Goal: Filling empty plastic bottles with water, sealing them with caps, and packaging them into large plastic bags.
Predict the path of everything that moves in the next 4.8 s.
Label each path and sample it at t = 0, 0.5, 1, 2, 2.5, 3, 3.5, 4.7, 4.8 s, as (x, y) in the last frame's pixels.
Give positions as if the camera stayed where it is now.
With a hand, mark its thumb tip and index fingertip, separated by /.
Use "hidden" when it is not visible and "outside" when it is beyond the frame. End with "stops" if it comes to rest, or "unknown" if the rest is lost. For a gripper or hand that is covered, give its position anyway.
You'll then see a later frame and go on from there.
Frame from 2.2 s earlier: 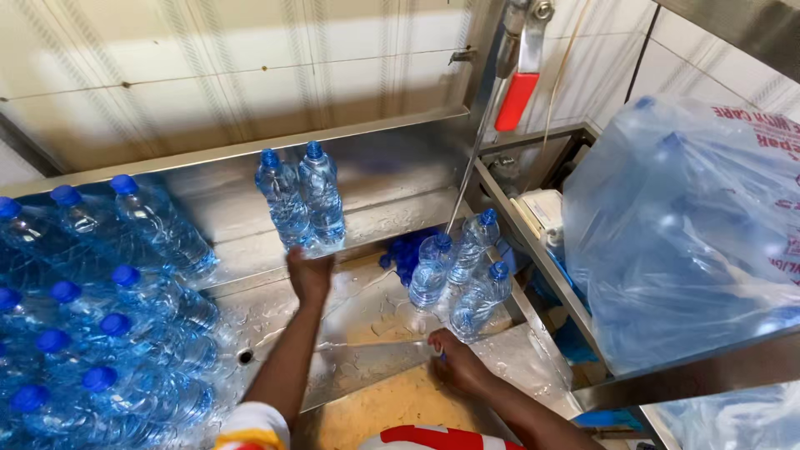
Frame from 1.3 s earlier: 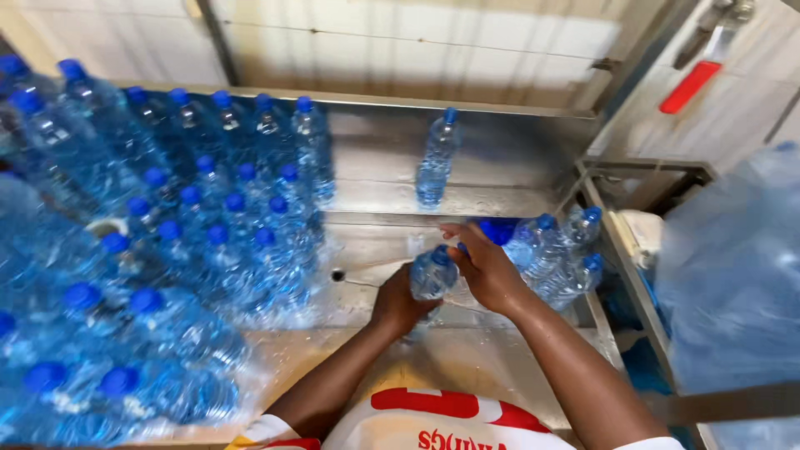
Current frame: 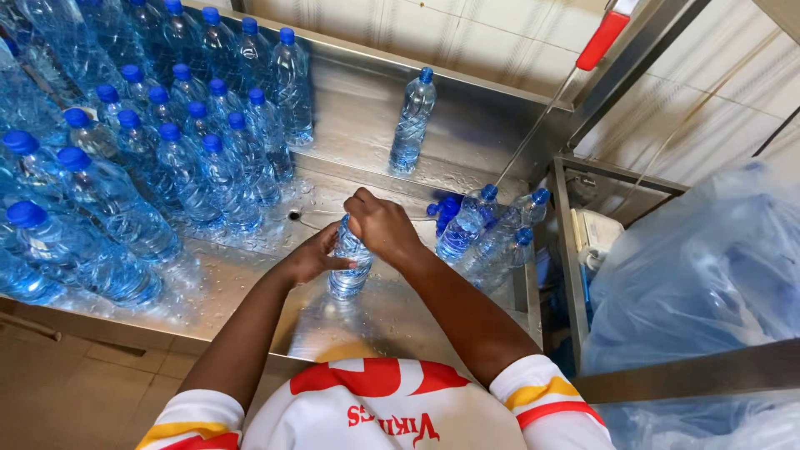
clear blue plastic bottle: (350, 260) (369, 246) (332, 249) (315, 256) (297, 269) (178, 239) (181, 229) stops
blue bottle cap: (394, 238) (436, 257) (405, 235) (375, 234) (354, 235) (131, 194) (141, 179) stops
left hand: (360, 269)/(358, 223) (326, 257)/(310, 221) (252, 238)/(251, 230) (235, 231)/(245, 252) (237, 308)/(213, 275) (216, 291)/(225, 261) (282, 268)/(284, 248) (391, 276)/(392, 266) (415, 265)/(409, 257)
right hand: (350, 213)/(352, 214) (441, 233)/(432, 250) (413, 212)/(402, 216) (370, 241)/(367, 223) (350, 224)/(348, 241) (108, 188)/(138, 193) (383, 255)/(383, 243) (400, 267)/(402, 249) (411, 254)/(408, 239)

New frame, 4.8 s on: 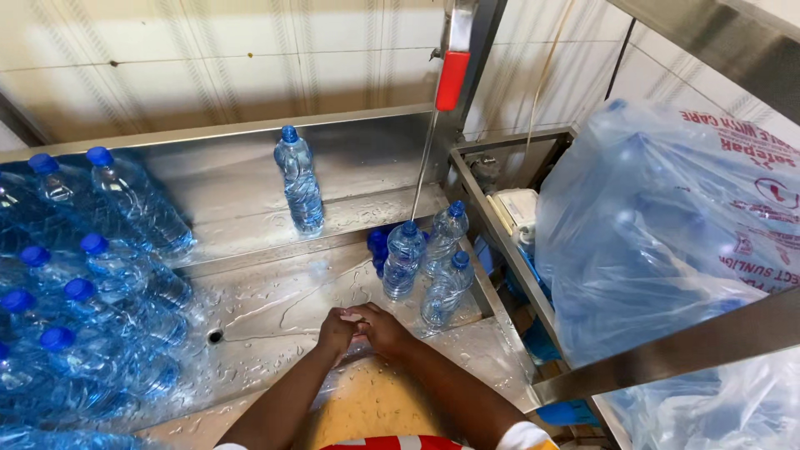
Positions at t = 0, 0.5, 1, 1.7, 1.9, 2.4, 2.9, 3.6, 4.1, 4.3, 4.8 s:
clear blue plastic bottle: (401, 260) (404, 250) (339, 281) (355, 352) (358, 361) (351, 381) (292, 367) (268, 427) outside outside outside
clear blue plastic bottle: (446, 289) (446, 289) (401, 260) stops
left hand: (366, 320)/(356, 314) (421, 264)/(384, 228) (357, 281)/(324, 264) (374, 355)/(345, 320) (378, 362)/(350, 326) (309, 358)/(310, 341) (217, 400)/(199, 395) outside outside outside outside
right hand: (357, 322)/(346, 307) (428, 301)/(467, 277) (388, 278)/(412, 260) (368, 322)/(342, 313) (341, 333)/(345, 324) (358, 335)/(361, 346) (380, 327)/(365, 296) (352, 375)/(347, 339) (228, 382)/(247, 405) outside outside

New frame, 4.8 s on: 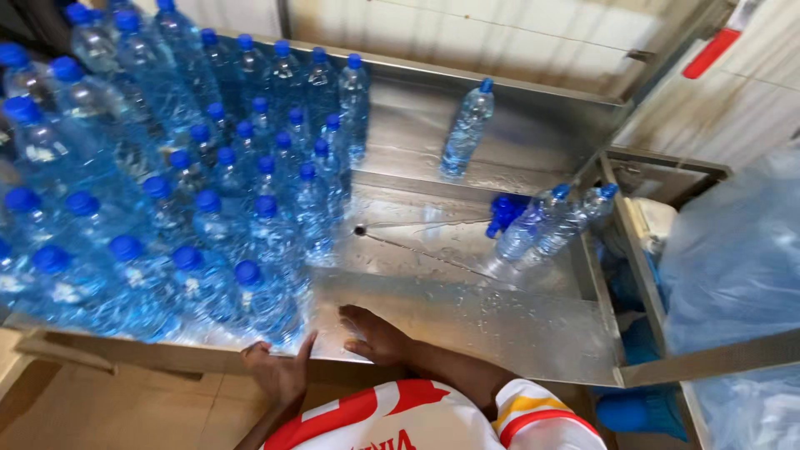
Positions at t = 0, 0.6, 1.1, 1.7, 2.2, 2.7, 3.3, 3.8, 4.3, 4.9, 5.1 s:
clear blue plastic bottle: (468, 129) (468, 129) (468, 129) (468, 129) (460, 138) (450, 162) (423, 249) (430, 248) (432, 242) (439, 199) (408, 156)
left hand: (311, 333)/(274, 349) (403, 285)/(396, 280) (433, 262)/(430, 255) (422, 261)/(419, 256) (373, 287)/(368, 279) (376, 270)/(371, 267) (365, 255)/(361, 256) (384, 250)/(373, 252) (415, 257)/(384, 234) (411, 256)/(363, 214) (374, 304)/(376, 289)
right hand: (345, 345)/(340, 311) (475, 243)/(483, 227) (548, 225)/(556, 229) (490, 177)/(492, 178) (474, 87)/(473, 81) (453, 151)/(448, 133) (496, 218)/(485, 201) (484, 198)/(481, 209) (488, 208)/(469, 213) (435, 218)/(412, 189) (385, 173)/(397, 154)

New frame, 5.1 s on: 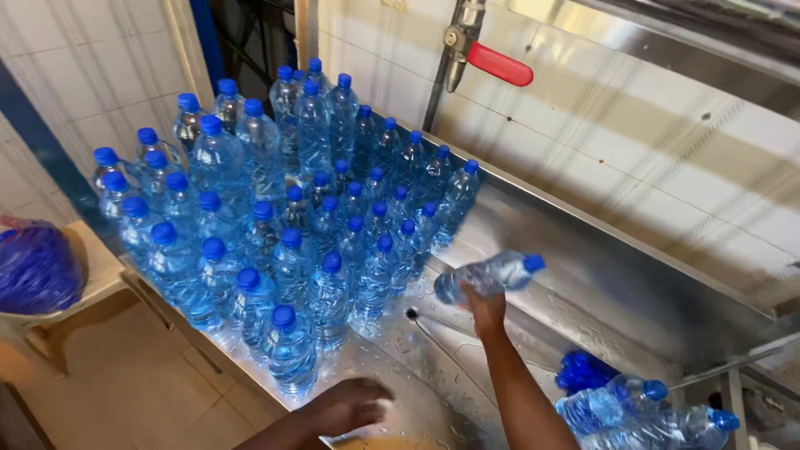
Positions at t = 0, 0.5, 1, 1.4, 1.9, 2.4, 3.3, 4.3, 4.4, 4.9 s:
clear blue plastic bottle: (488, 276) (481, 219) stops
clear blue plastic bottle: (606, 404) (606, 404) (606, 404) (606, 404) (606, 404) (606, 404) (606, 404) (630, 414) stops
clear blue plastic bottle: (675, 430) (675, 430) (675, 430) (675, 430) (675, 430) (675, 430) (699, 441) (694, 442) stops
left hand: (385, 413)/(395, 398) (321, 378)/(315, 381) (313, 381)/(305, 428) (389, 379)/(371, 420) (419, 365)/(408, 407) (472, 390)/(466, 397) (488, 400)/(482, 405) (656, 448)/(631, 390) (651, 444)/(629, 391) (650, 442)/(630, 391)
right hand: (458, 282)/(478, 269) (459, 225)/(496, 228) (400, 366)/(416, 337) (482, 397)/(486, 401) (519, 391)/(523, 383) outside (664, 437)/(703, 445) (659, 438)/outside stops

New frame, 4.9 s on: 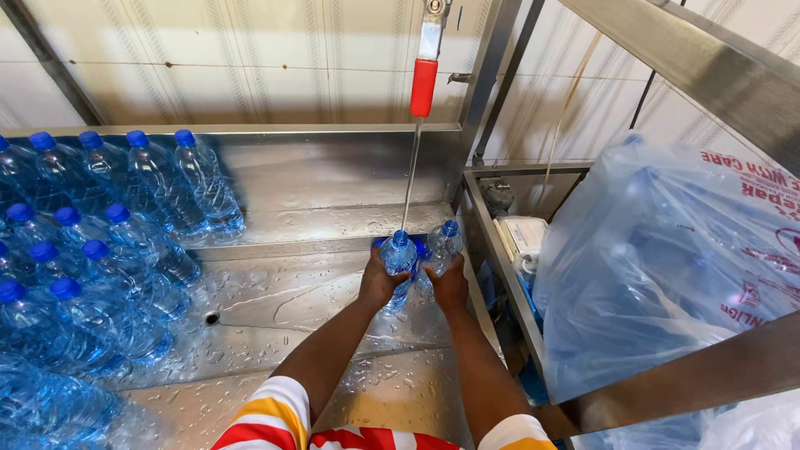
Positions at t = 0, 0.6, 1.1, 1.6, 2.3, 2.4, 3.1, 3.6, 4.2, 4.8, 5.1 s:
clear blue plastic bottle: (398, 265) (398, 267) (399, 267) (344, 282) (225, 389) (220, 392) (174, 436) (181, 423) (175, 404) (175, 414) (155, 367)
clear blue plastic bottle: (441, 252) (440, 253) (443, 253) (402, 266) (382, 282) stops
left hand: (412, 276)/(387, 250) (412, 277)/(387, 251) (413, 276)/(388, 253) (364, 291)/(329, 262) (243, 398)/(205, 359) (238, 402)/(203, 360) (219, 438)/(208, 373) (125, 403)/(156, 400) (103, 443)/(90, 402) (164, 386)/(219, 380) (85, 394)/(89, 367)
right hand: (423, 263)/(451, 256) (424, 264)/(452, 257) (424, 265)/(453, 256) (390, 278)/(414, 259) (368, 295)/(370, 292) (293, 300)/(301, 304) (180, 390)/(169, 380) (266, 358)/(251, 336) (339, 323)/(334, 333) (244, 342)/(237, 323) (262, 248)/(293, 284)

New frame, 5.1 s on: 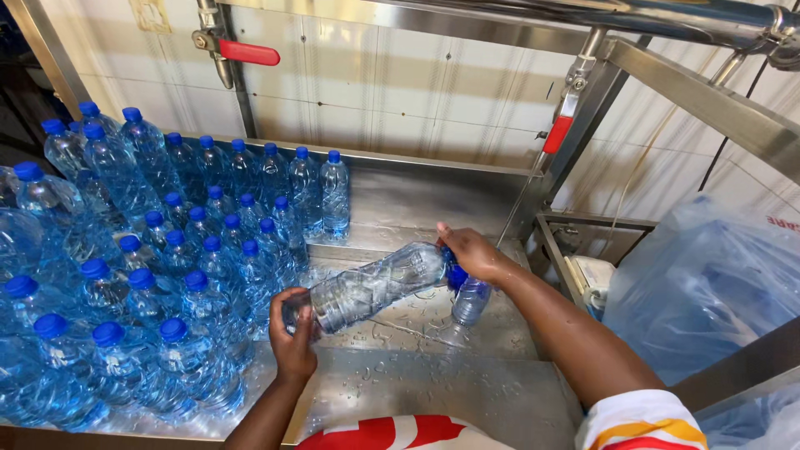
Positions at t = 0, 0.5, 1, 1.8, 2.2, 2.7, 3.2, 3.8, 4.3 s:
clear blue plastic bottle: (372, 288) (369, 286) (368, 288) (381, 239) (371, 218) (356, 194) (367, 199) hidden hidden
left hand: (305, 307)/(302, 292) (315, 299)/(301, 277) (297, 289)/(302, 288) (310, 263)/(304, 247) (328, 399)/(312, 346) (324, 399)/(317, 351) (327, 402)/(330, 353) outside outside
right hand: (438, 225)/(446, 258) (446, 237)/(438, 260) (434, 227)/(428, 241) (444, 252)/(391, 243) (357, 232)/(381, 220) (339, 218)/(374, 208) (497, 379)/(492, 357) outside outside

